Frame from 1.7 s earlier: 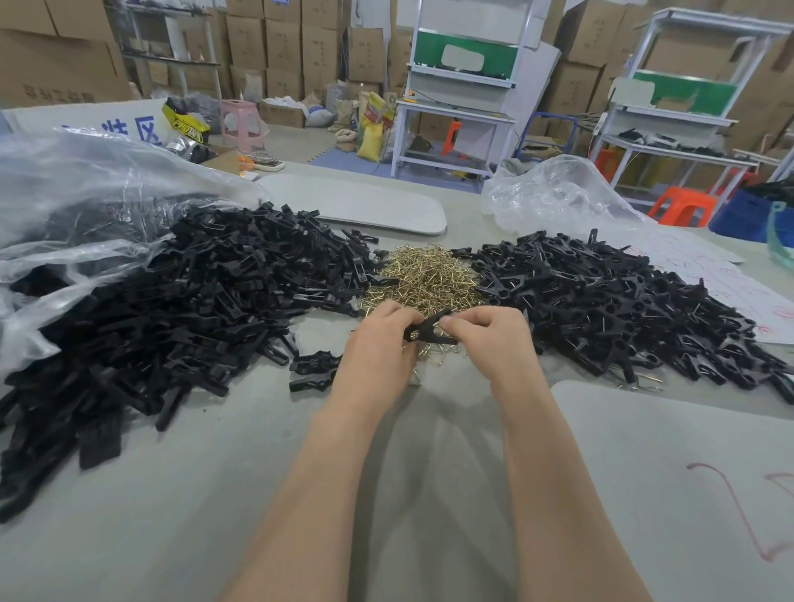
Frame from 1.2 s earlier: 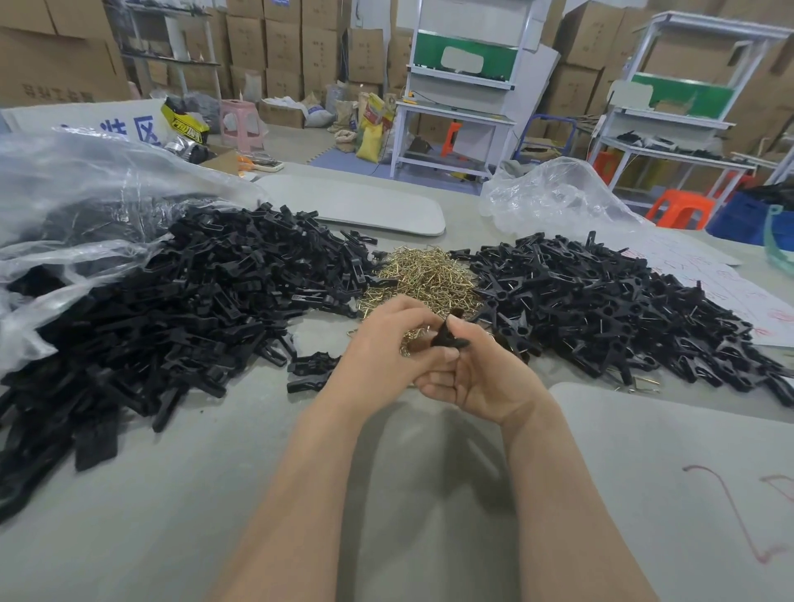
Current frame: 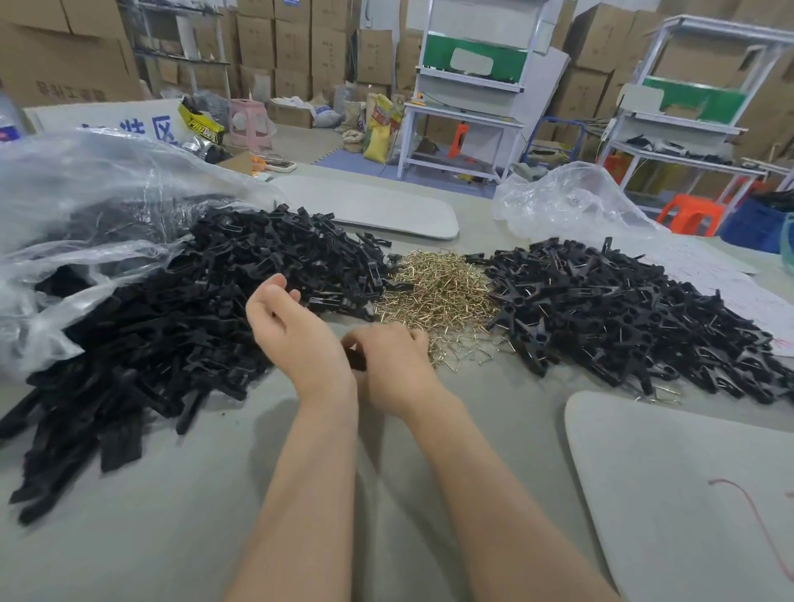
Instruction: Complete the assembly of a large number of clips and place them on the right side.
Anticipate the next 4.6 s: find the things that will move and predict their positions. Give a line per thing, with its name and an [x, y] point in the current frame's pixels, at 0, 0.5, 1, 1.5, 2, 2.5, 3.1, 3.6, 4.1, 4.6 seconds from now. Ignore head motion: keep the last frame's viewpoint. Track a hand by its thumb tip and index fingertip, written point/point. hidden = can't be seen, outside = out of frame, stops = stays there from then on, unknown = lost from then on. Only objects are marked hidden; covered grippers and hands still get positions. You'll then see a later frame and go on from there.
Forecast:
black clip half: hidden [421, 313] [410, 310] [423, 305] [402, 312] [429, 317] [426, 317] [429, 316] [415, 309] [401, 302]
black clip half: hidden [439, 325] [427, 318] [437, 293] [438, 309] [441, 322] [443, 318] [444, 314] [424, 306] [406, 299]
brass wire spring: hidden hidden hidden hidden hidden hidden hidden hidden [421, 355] [450, 330]
left hand: [266, 291]/[279, 274] [419, 319]/[433, 316] [414, 318]/[426, 317] [398, 304]/[381, 291] [402, 314]/[408, 312] [430, 322]/[437, 316] [427, 321]/[428, 316] [424, 314]/[432, 316] [390, 296]/[393, 309] [410, 317]/[402, 316]
right hand: [355, 361]/[341, 338] [415, 333]/[426, 301] [427, 330]/[413, 308] [434, 319]/[420, 308] [453, 317]/[445, 299] [445, 315]/[444, 300] [441, 322]/[446, 296] [434, 321]/[440, 312] [414, 349]/[423, 338] [449, 322]/[447, 320]

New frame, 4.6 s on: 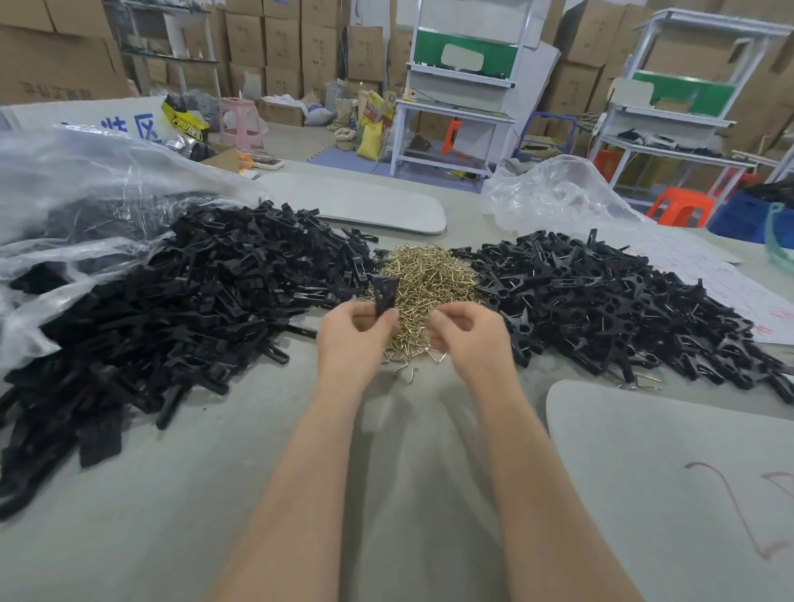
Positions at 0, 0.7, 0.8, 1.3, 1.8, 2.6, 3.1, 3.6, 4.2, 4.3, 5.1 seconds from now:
black clip half: [383, 295] [429, 334] [429, 334] [432, 342] [430, 347] [436, 350] [455, 339] [443, 336] hidden hidden hidden
black clip half: [388, 292] [427, 321] [427, 321] [428, 328] [427, 332] [434, 334] [448, 326] [433, 326] hidden hidden hidden
brass wire spring: [432, 321] [442, 322] [441, 322] [443, 328] [440, 333] [444, 338] [459, 330] hidden hidden hidden hidden
left hand: [392, 309]/[384, 309] [421, 338]/[423, 322] [422, 338]/[422, 324] [425, 344]/[424, 332] [421, 348]/[419, 335] [434, 349]/[433, 335] [452, 345]/[451, 325] [441, 341]/[440, 320] [291, 314]/[282, 296] [291, 316]/[281, 298] [381, 302]/[393, 303]
right hand: [431, 315]/[429, 312] [443, 312]/[446, 322] [445, 311]/[448, 320] [448, 319]/[450, 327] [445, 324]/[449, 334] [447, 327]/[448, 337] [452, 317]/[417, 338] [450, 304]/[425, 336] [354, 281]/[342, 252] [331, 303]/[312, 274] [391, 297]/[381, 290]

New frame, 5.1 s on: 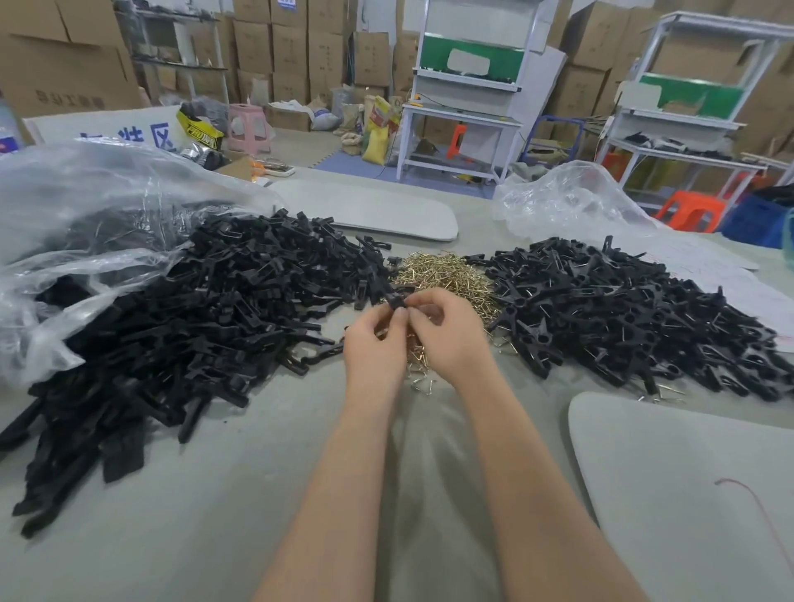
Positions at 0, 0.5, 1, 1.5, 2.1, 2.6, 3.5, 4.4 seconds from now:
black clip half: [386, 309] [413, 318] [393, 321] [413, 333] [419, 325] [414, 316] [419, 313] [335, 301]
black clip half: [398, 300] [432, 314] [460, 326] [456, 306] [445, 320] [430, 316] [432, 316] hidden
left hand: [399, 312]/[411, 313] [416, 329]/[422, 328] [421, 316]/[405, 302] [416, 314]/[422, 333] [422, 325]/[428, 318] [415, 320]/[418, 306] [421, 320]/[419, 310] [342, 304]/[336, 295]
right hand: [409, 308]/[399, 301] [442, 328]/[431, 314] [465, 354]/[451, 327] [456, 324]/[457, 303] [447, 328]/[437, 311] [433, 326]/[434, 309] [436, 325]/[434, 314] [372, 322]/[369, 316]

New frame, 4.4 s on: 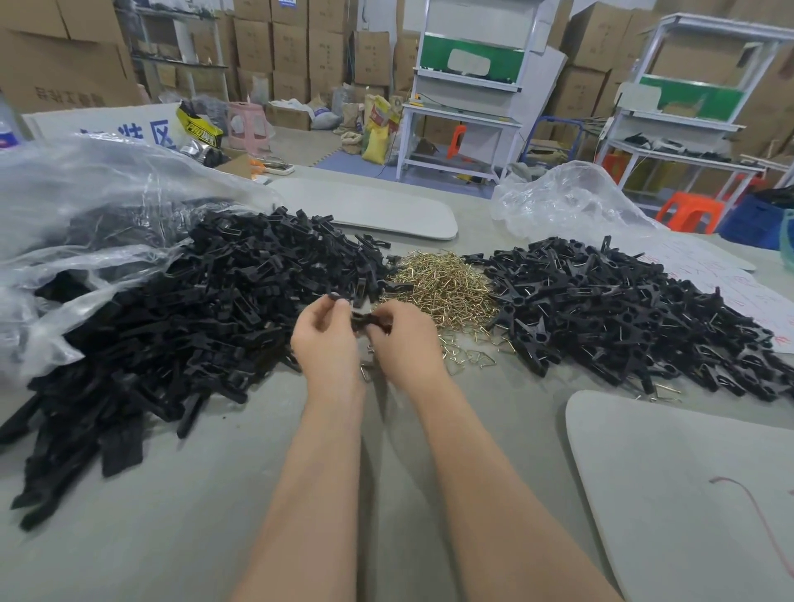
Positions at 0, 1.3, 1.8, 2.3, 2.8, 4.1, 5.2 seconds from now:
black clip half: [335, 299] [429, 326] [432, 324] [426, 318] [423, 320] [417, 308] [412, 309]
black clip half: [368, 321] [446, 326] [448, 324] [436, 317] [433, 320] [428, 308] [422, 309]
left hand: [342, 302]/[336, 293] [427, 324]/[432, 312] [432, 328]/[440, 317] [426, 326]/[431, 316] [421, 326]/[426, 319] [419, 322]/[422, 311] [414, 321]/[419, 308]
right hand: [371, 320]/[369, 314] [448, 313]/[449, 308] [450, 314]/[448, 309] [439, 322]/[438, 312] [437, 325]/[439, 316] [436, 320]/[429, 305] [433, 316]/[427, 298]

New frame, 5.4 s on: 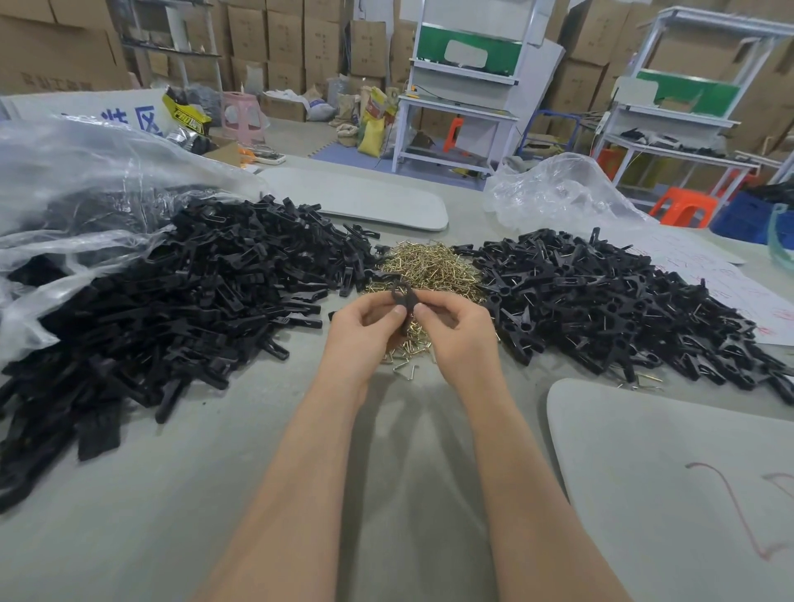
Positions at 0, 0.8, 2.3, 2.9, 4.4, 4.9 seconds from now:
black clip half: [401, 299] [396, 295] [399, 286] [426, 315] [453, 334] [451, 330]
black clip half: [411, 299] [423, 310] [406, 282] [418, 302] [447, 322] [455, 313]
brass wire spring: hidden hidden [438, 308] [454, 304] hidden hidden
left hand: [402, 309]/[408, 296] [407, 296]/[406, 289] [400, 305]/[402, 301] [421, 323]/[419, 304] [447, 344]/[446, 327] [454, 340]/[459, 317]
right hand: [420, 308]/[412, 292] [420, 308]/[414, 296] [440, 313]/[433, 300] [461, 293]/[464, 293] [454, 309]/[443, 322] [441, 314]/[413, 335]

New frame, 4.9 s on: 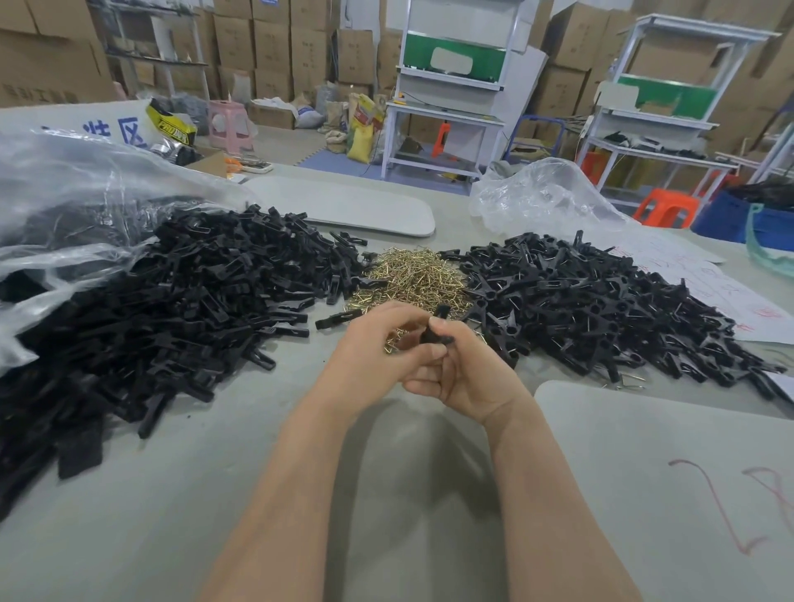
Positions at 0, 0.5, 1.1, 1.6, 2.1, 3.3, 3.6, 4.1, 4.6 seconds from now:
black clip half: [435, 336] [508, 258] hidden hidden hidden hidden hidden hidden hidden
black clip half: [439, 319] [510, 252] hidden hidden hidden hidden hidden hidden hidden
black clip half: hidden hidden hidden [286, 310] [363, 323] [394, 312] [393, 310] [388, 303] [338, 284]
black clip half: hidden hidden [338, 300] [358, 309] [405, 301] [405, 313] [404, 311] [414, 328] [345, 280]
left hand: [439, 346]/[443, 323] [399, 320]/[380, 283] [257, 324]/[249, 305] [299, 297]/[280, 292] [363, 308]/[363, 302] [394, 321]/[393, 307] [396, 320]/[395, 305] [401, 306]/[404, 300] [335, 290]/[348, 293]
right hand: [426, 320]/[398, 342] [469, 253]/[506, 246] [325, 286]/[331, 289] [338, 305]/[337, 306] [411, 308]/[409, 294] [415, 319]/[398, 307] [412, 318]/[403, 308] [408, 312]/[400, 308] [361, 366]/[372, 334]

